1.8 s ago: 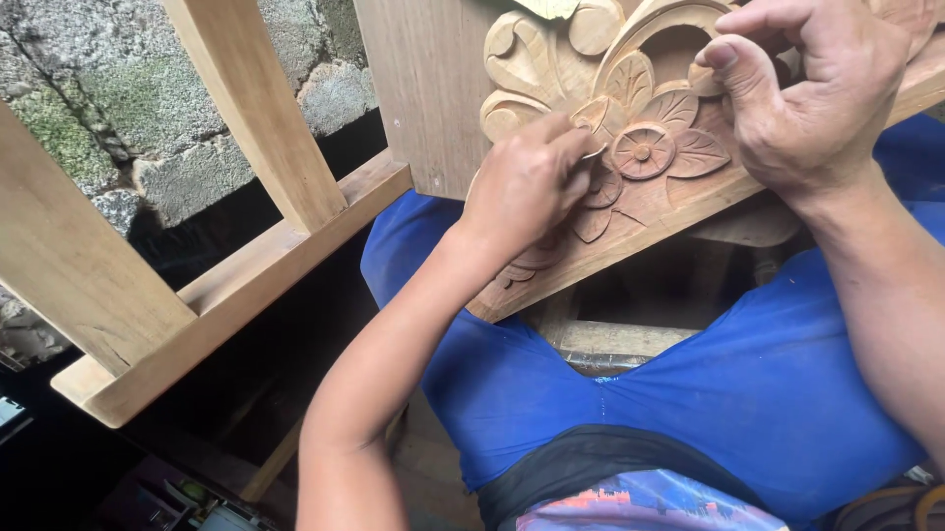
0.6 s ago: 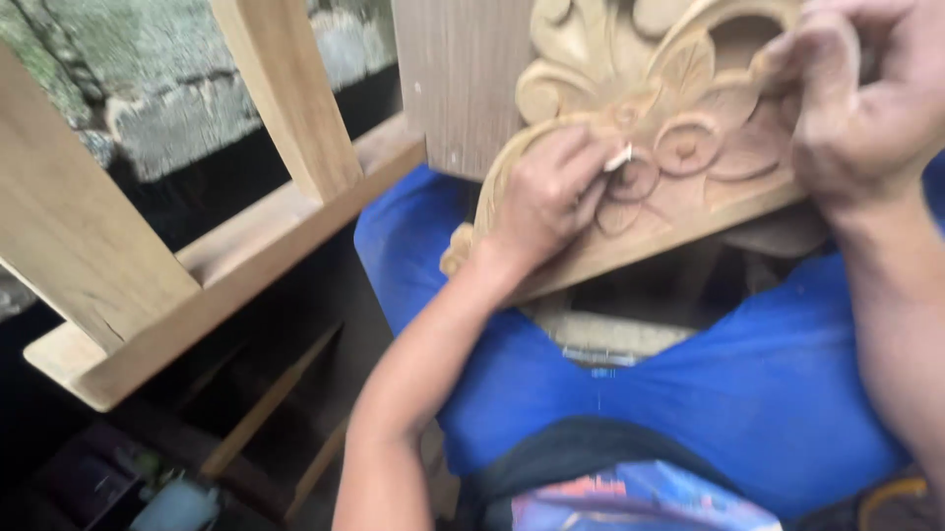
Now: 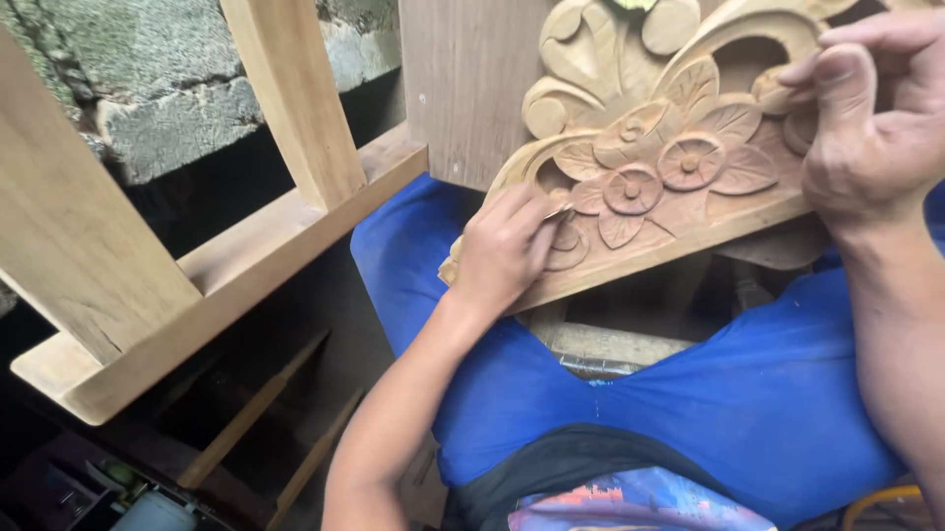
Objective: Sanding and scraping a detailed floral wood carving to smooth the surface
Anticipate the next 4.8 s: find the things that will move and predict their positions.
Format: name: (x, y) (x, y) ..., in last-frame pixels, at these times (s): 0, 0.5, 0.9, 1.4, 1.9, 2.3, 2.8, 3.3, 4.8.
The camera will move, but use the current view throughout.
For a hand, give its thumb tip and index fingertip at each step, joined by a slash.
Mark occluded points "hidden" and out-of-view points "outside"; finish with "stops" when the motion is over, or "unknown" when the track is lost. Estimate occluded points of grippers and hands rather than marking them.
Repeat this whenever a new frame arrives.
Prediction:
floral carved wooden panel: (690, 162) (684, 162) (679, 159) (680, 144) (670, 146) (672, 163) (697, 171) (720, 166) (666, 170)
small folded reddish sandpaper: (558, 212) (560, 197) (580, 196) (491, 221) (497, 212) (546, 199) (577, 186) hidden (729, 148)
left hand: (559, 213)/(569, 195) (577, 201)/(569, 209) (577, 202)/(578, 197) (514, 211)/(511, 208) (523, 199)/(515, 197) (547, 196)/(544, 181) (574, 171)/(576, 154) (596, 173)/(604, 153) (570, 111)/(575, 101)
right hand: (826, 53)/(844, 35) (817, 57)/(812, 44) (811, 51)/(816, 36) (811, 29)/(816, 18) (798, 37)/(816, 32) (661, 186)/(676, 181) (763, 120)/(789, 121) (788, 105)/(817, 107) (714, 149)/(723, 149)

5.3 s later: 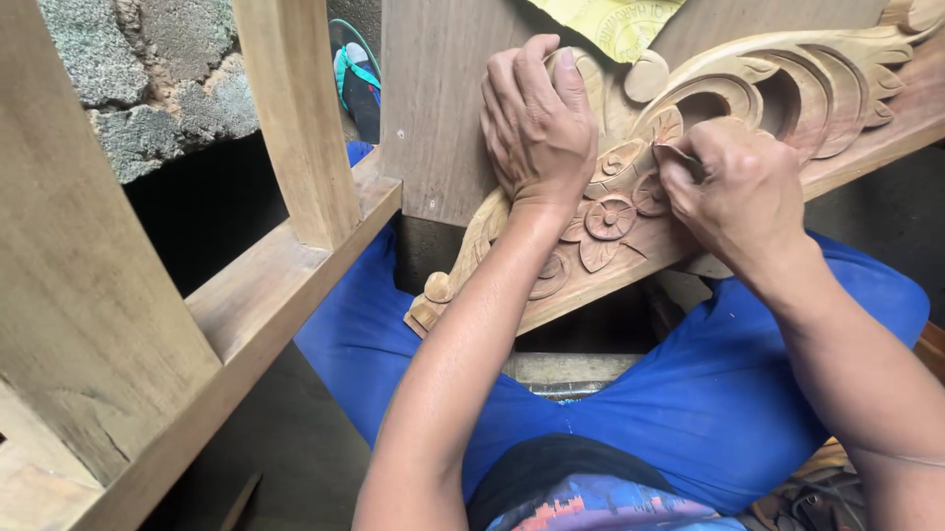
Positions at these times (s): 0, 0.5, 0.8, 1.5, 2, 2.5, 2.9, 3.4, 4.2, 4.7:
floral carved wooden panel: (650, 192) (650, 194) (653, 199) (656, 194) (648, 197) (645, 195) (656, 196) (640, 199) (664, 188) (673, 194)
small folded reddish sandpaper: (676, 155) (680, 147) (695, 147) (690, 161) (670, 154) (667, 156) (758, 114) (670, 160) (791, 192) (796, 187)
left hand: (563, 61)/(547, 42) (561, 58)/(542, 40) (569, 59)/(555, 44) (630, 146)/(624, 148) (595, 70)/(571, 37) (595, 70)/(574, 39) (591, 68)/(568, 37) (585, 74)/(559, 43) (580, 63)/(574, 35) (644, 188)/(641, 122)
right hand: (668, 150)/(684, 159) (679, 156)/(707, 159) (692, 152)/(690, 138) (681, 183)/(689, 181) (660, 146)/(664, 144) (658, 147)/(664, 145) (730, 87)/(738, 108) (679, 152)/(692, 163) (773, 176)/(779, 173) (789, 161)/(807, 160)

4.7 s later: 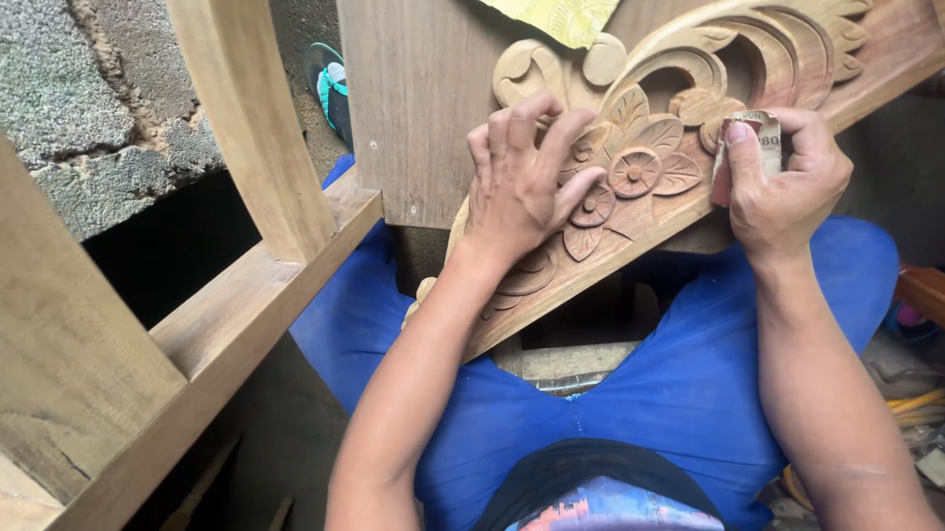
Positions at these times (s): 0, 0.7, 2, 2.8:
floral carved wooden panel: (635, 173) (631, 176) (629, 201) (631, 185)
small folded reddish sandpaper: (747, 152) (768, 179) (661, 244) hidden
left hand: (603, 169)/(587, 107) (602, 271)/(603, 220) (526, 174)/(540, 161) (540, 157)/(542, 141)
right hand: (737, 127)/(753, 125) (760, 158)/(771, 150) (656, 221)/(667, 218) (587, 255)/(600, 253)

